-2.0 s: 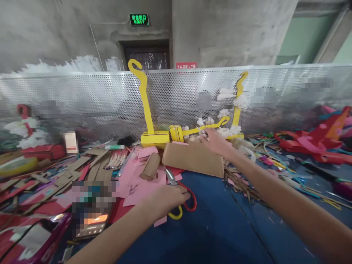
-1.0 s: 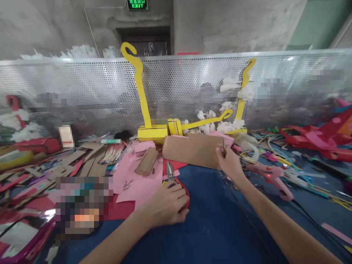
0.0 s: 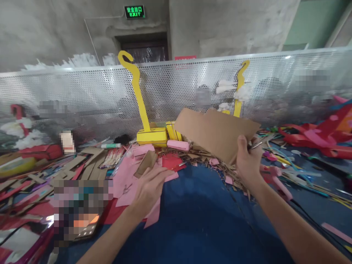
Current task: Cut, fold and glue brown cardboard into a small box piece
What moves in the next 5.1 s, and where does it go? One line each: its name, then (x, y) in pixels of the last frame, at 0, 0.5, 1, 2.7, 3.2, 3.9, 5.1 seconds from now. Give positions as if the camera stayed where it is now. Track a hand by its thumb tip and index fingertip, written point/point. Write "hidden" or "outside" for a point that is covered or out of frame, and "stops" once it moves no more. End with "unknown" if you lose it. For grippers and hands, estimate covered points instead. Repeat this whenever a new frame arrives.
brown cardboard sheet: (216, 133) (214, 135) (207, 141) hidden (181, 206) stops
metal craft knife: (254, 147) (252, 148) (246, 148) (209, 161) (216, 178) (214, 186) (217, 190)
left hand: (163, 175)/(173, 173) (163, 183)/(175, 179) (169, 185)/(175, 183) unknown
right hand: (241, 137)/(241, 139) (240, 138)/(239, 141) (232, 140)/(231, 143) (209, 159)/(207, 160) (202, 172)/(205, 180) (196, 192)/(205, 197) (199, 193)/(206, 201)

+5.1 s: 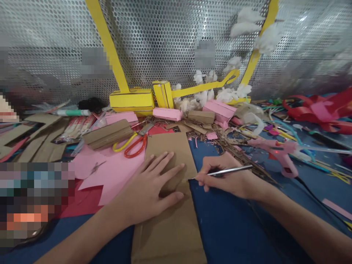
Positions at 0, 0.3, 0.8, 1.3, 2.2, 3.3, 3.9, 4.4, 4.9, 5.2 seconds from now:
metal craft knife: (221, 172) (221, 171) (222, 169) (229, 165) (218, 170) (219, 167) (219, 167) (222, 166) (223, 171) (223, 186)
right hand: (195, 176)/(203, 185) (195, 175)/(204, 184) (196, 175)/(205, 183) (204, 171)/(209, 177) (195, 176)/(202, 181) (199, 174)/(203, 180) (200, 175)/(206, 180) (203, 173)/(210, 178) (199, 167)/(203, 174) (197, 177)/(197, 184)

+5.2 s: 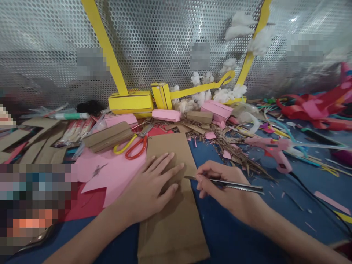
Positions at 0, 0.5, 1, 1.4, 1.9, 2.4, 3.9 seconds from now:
metal craft knife: (223, 183) (217, 212) (208, 214) (203, 220) (202, 223) (203, 228) (207, 250)
right hand: (198, 176)/(198, 182) (198, 197)/(198, 202) (193, 199)/(193, 207) (189, 201)/(191, 212) (190, 204)/(191, 212) (190, 205)/(191, 214) (195, 222)/(195, 234)

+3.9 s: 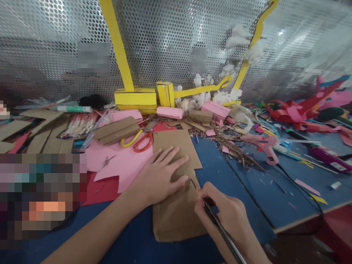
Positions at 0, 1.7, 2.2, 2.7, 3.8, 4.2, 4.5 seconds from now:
metal craft knife: (216, 220) hidden hidden (268, 251) (216, 171) (206, 165) (206, 165)
left hand: (186, 178)/(188, 159) (186, 178)/(188, 158) (186, 178)/(188, 158) (180, 172)/(187, 158) (189, 171)/(192, 176) (185, 169)/(183, 175) (184, 171)/(181, 178)

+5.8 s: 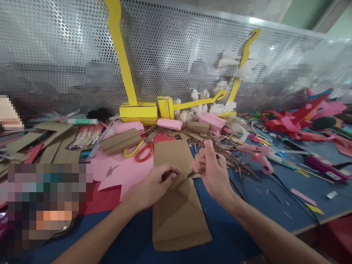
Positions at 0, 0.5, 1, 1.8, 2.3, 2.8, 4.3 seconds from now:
metal craft knife: (201, 167) (197, 172) (194, 176) (204, 178) (204, 181) (202, 179) (201, 181)
left hand: (175, 174)/(182, 175) (175, 176)/(182, 177) (175, 177)/(182, 179) (184, 193)/(189, 171) stops
right hand: (208, 142)/(211, 165) (204, 145)/(207, 169) (199, 147)/(206, 171) (194, 162)/(210, 187) (193, 166)/(207, 189) (190, 165)/(206, 187) (194, 167)/(206, 190)

